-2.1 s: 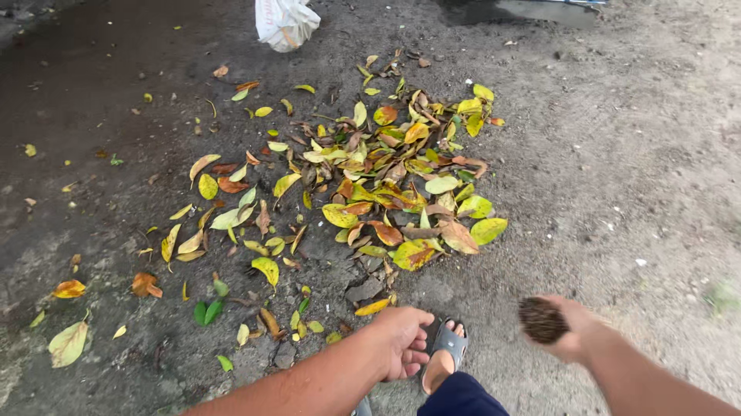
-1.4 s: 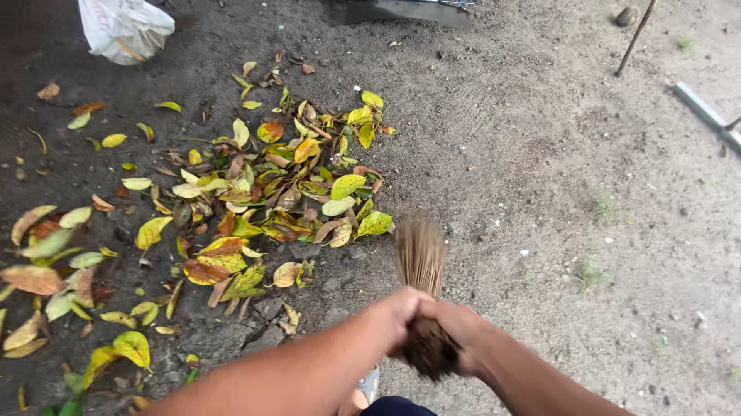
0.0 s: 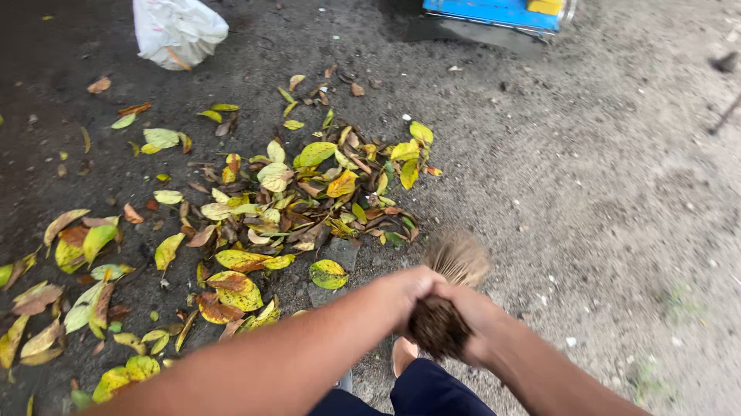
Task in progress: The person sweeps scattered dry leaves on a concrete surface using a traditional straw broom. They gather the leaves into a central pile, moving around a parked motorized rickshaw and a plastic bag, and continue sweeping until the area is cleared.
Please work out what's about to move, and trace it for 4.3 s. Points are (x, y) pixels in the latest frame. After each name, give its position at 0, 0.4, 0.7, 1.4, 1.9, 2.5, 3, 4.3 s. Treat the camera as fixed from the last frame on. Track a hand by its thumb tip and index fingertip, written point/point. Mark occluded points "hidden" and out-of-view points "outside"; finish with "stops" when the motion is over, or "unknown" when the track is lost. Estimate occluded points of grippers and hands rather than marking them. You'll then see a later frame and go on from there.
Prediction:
straw stick broom: (447, 295) (388, 224) (436, 249) (398, 214) (398, 169) (257, 150) (464, 121) outside
pile of yellow and brown leaves: (278, 214) (297, 193) (313, 182) (290, 176) (248, 129) (210, 130) (230, 115) (313, 3)
left hand: (449, 287)/(456, 297) (441, 237)/(449, 235) (443, 225)/(462, 230) (389, 203)/(395, 208) (444, 176)/(446, 184) (318, 137)/(329, 142) (397, 114)/(391, 136) (431, 54)/(435, 78)
right hand: (429, 287)/(410, 298) (442, 249)/(430, 258) (453, 224)/(464, 249) (375, 202)/(369, 215) (426, 171)/(420, 195) (316, 137)/(319, 165) (452, 111)/(450, 127) outside/(473, 22)

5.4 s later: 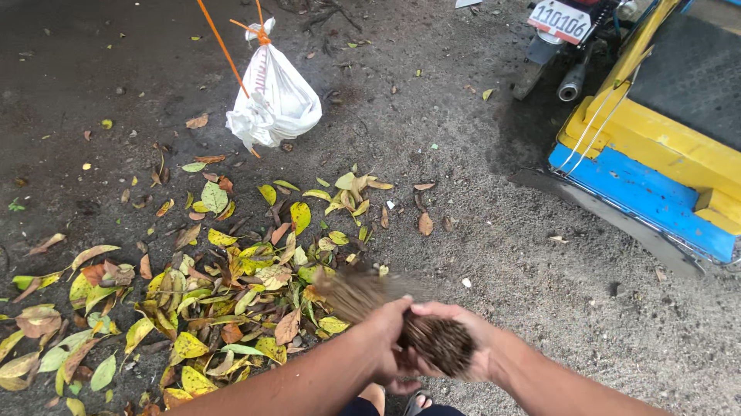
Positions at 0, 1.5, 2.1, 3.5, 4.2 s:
straw stick broom: (394, 318) (453, 190) (447, 130) (494, 22) outside
pile of yellow and brown leaves: (208, 300) (315, 215) (257, 182) hidden hidden
left hand: (407, 299)/(418, 340) (484, 187)/(493, 188) (390, 161)/(393, 178) (449, 20)/(447, 37) outside
right hand: (418, 307)/(408, 328) (501, 175)/(500, 202) (433, 133)/(435, 144) (521, 20)/(517, 37) outside

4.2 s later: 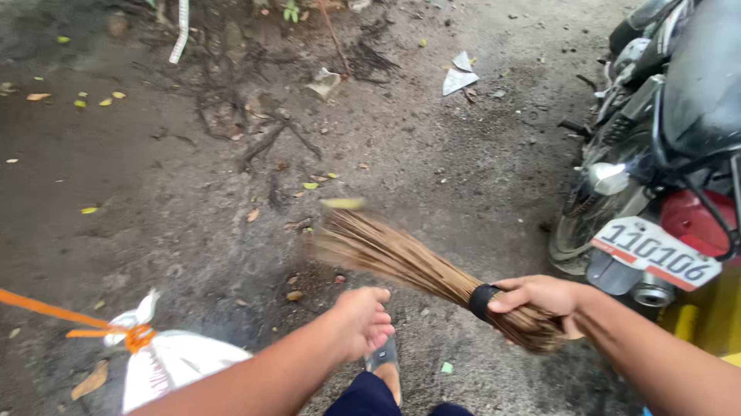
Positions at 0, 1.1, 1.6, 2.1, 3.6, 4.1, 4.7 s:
straw stick broom: (438, 277) (549, 172) (532, 108) (508, 35) outside outside outside
left hand: (385, 293)/(384, 309) (489, 167)/(483, 188) (471, 121)/(468, 143) (450, 49)/(449, 70) outside outside outside
right hand: (487, 302)/(480, 301) (548, 161)/(536, 177) (516, 110)/(512, 127) (556, 22)/(549, 53) outside outside outside

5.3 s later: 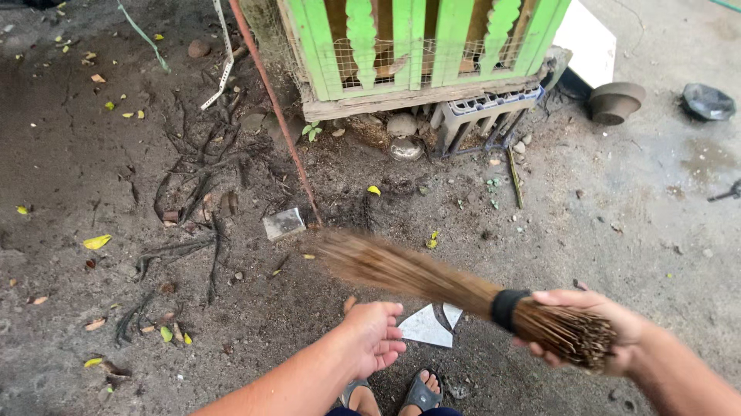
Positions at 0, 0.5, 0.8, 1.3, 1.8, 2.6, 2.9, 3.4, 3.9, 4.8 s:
straw stick broom: (463, 294) (460, 271) (516, 251) (515, 193) (457, 160) (345, 237) (308, 290) (221, 220) (276, 185) (178, 231)
left hand: (399, 308)/(398, 323) (337, 300)/(339, 315) (374, 273)/(375, 290) (435, 215)/(435, 232) (412, 225)/(416, 241) (342, 254)/(360, 279) (294, 265)/(318, 271) (240, 233)/(264, 242) (243, 219)/(263, 243) (160, 257)/(209, 256)
right hand: (538, 294)/(518, 314) (496, 266)/(499, 286) (552, 251)/(547, 278) (572, 168)/(569, 198) (479, 145)/(484, 163) (382, 202)/(382, 229) (282, 273)/(281, 293) (250, 228)/(256, 235) (313, 145)/(318, 177) (156, 216)/(163, 235)

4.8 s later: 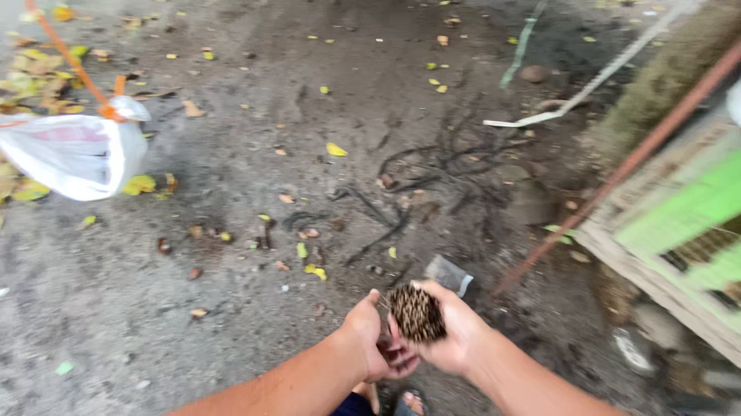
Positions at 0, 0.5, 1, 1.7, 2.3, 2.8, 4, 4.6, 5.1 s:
straw stick broom: (415, 314) (383, 231) (310, 202) (356, 166) (294, 191) (197, 153) (145, 139) (88, 101) (104, 79)
left hand: (375, 293)/(402, 327) (332, 244)/(355, 276) (325, 184)/(352, 208) (371, 155)/(382, 155) (307, 172)/(316, 169) (224, 152)/(238, 145) (169, 128)/(177, 126) (113, 97)/(130, 92) outside/(28, 161)
right hand: (414, 284)/(401, 300) (394, 226)/(389, 243) (328, 198)/(320, 219) (360, 143)/(360, 158) (302, 153)/(302, 173) (206, 142)/(209, 170) (144, 109)/(150, 124) (88, 73)/(92, 89) (101, 72)/(105, 83)

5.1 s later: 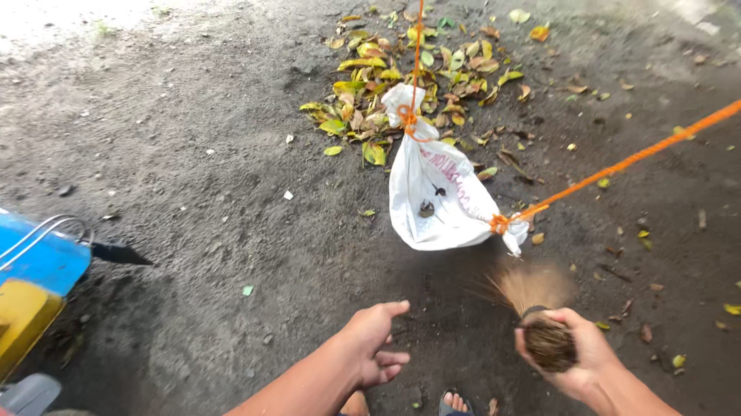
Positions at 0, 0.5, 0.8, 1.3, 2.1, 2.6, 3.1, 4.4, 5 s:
straw stick broom: (538, 318) (328, 263) (347, 190) (303, 121) (268, 62) (295, 25) (285, 12) outside outside
pile of yellow and brown leaves: (405, 87) (405, 87) (405, 87) (405, 87) (405, 87) outside outside outside outside
left hand: (403, 306)/(387, 321) (285, 272)/(282, 296) (280, 232)/(280, 253) (297, 138)/(297, 165) (293, 58)/(301, 71) (290, 39)/(292, 45) (314, 16)/(318, 19) outside outside
right hand: (547, 312)/(533, 319) (352, 241)/(339, 258) (379, 149)/(361, 173) (326, 112)/(318, 135) (285, 46)/(269, 55) (273, 27)/(262, 31) outside outside outside

